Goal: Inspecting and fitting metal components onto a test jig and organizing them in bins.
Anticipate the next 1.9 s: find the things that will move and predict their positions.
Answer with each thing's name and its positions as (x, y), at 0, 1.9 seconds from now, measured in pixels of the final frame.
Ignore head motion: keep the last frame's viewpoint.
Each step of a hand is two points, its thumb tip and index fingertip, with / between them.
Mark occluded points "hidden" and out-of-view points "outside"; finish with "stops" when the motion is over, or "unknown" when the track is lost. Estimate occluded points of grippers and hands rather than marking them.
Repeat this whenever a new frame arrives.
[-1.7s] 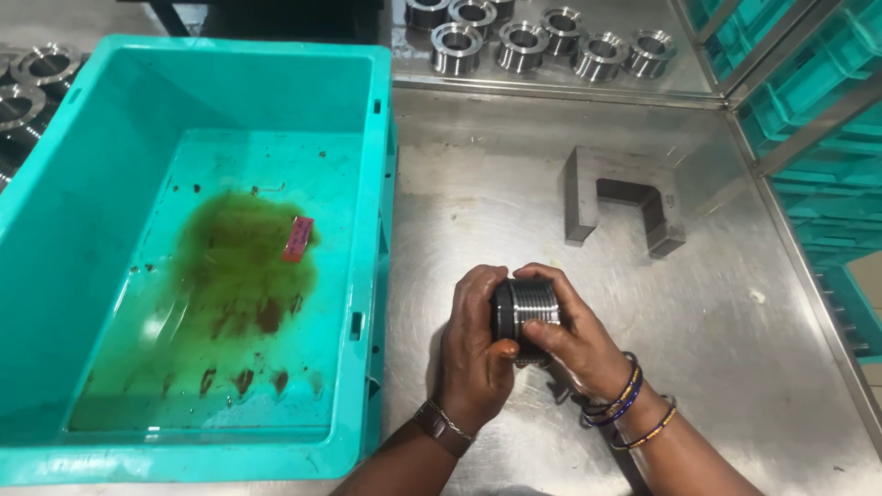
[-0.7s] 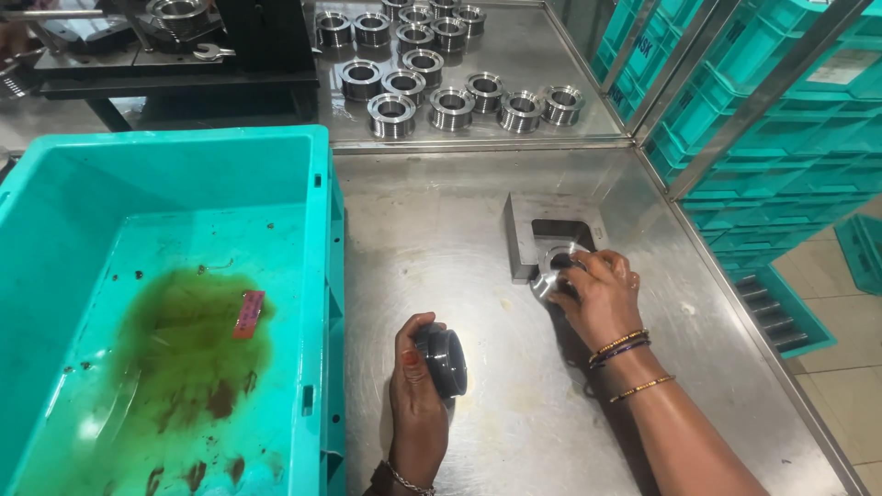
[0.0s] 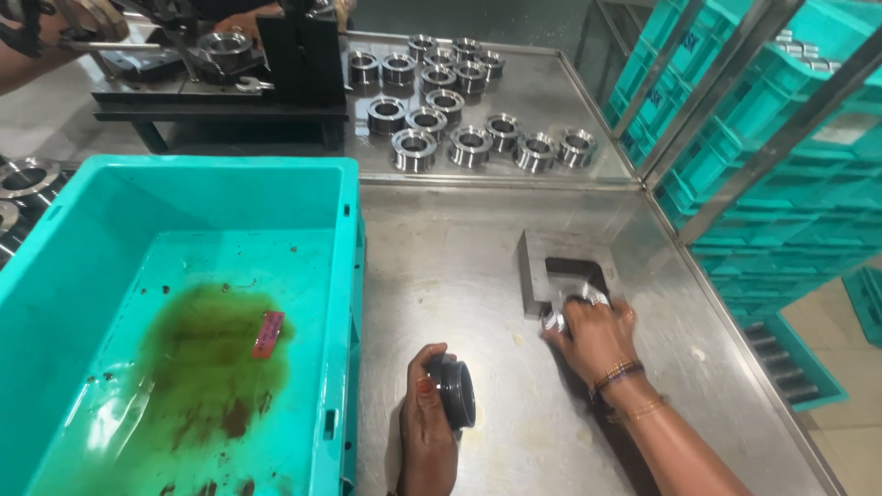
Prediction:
black ring gauge: (455, 393) (432, 381)
grooved steel pulley: (575, 306) (441, 116)
right hand: (545, 334)/(569, 327) (462, 409)/(453, 384)

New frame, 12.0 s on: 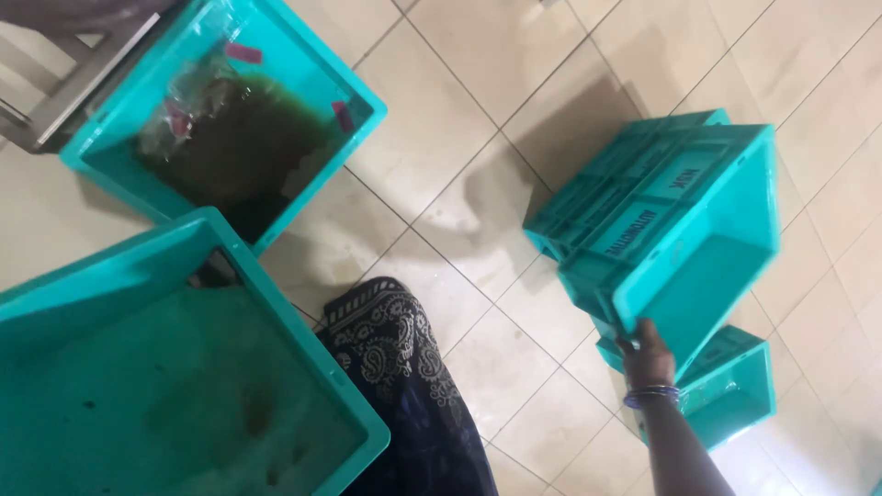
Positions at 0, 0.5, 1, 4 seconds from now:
teal bin with oil residue: hidden hidden (239, 351) (643, 294)
empty teal crate: (682, 241) (729, 232) (702, 250) hidden
right hand: (616, 339)/(635, 326) (648, 310)/(669, 283) outside/(340, 432) outside

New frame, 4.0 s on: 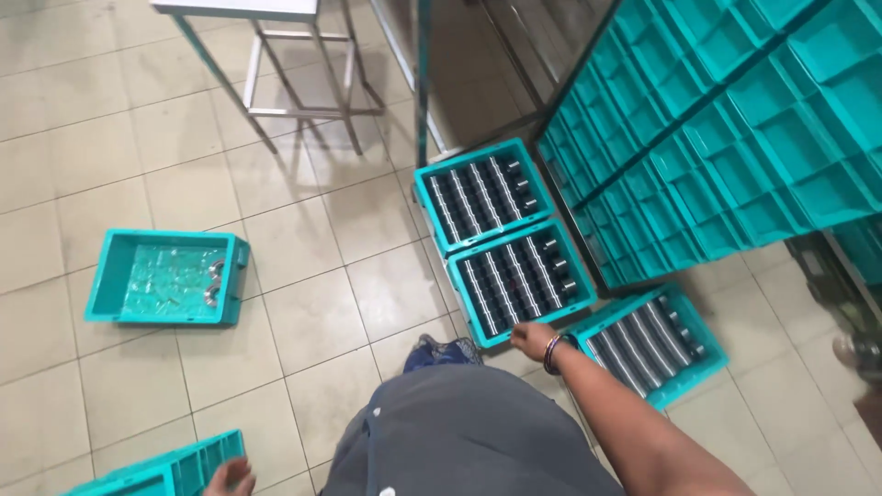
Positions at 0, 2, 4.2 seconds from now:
teal crate full of pulleys: (482, 196) (479, 184) (424, 149)
left hand: (260, 457)/(249, 439) (401, 248)/(397, 241) (312, 178)/(300, 157)
right hand: (509, 343)/(513, 341) (475, 449)/(478, 448) (579, 169)/(567, 162)

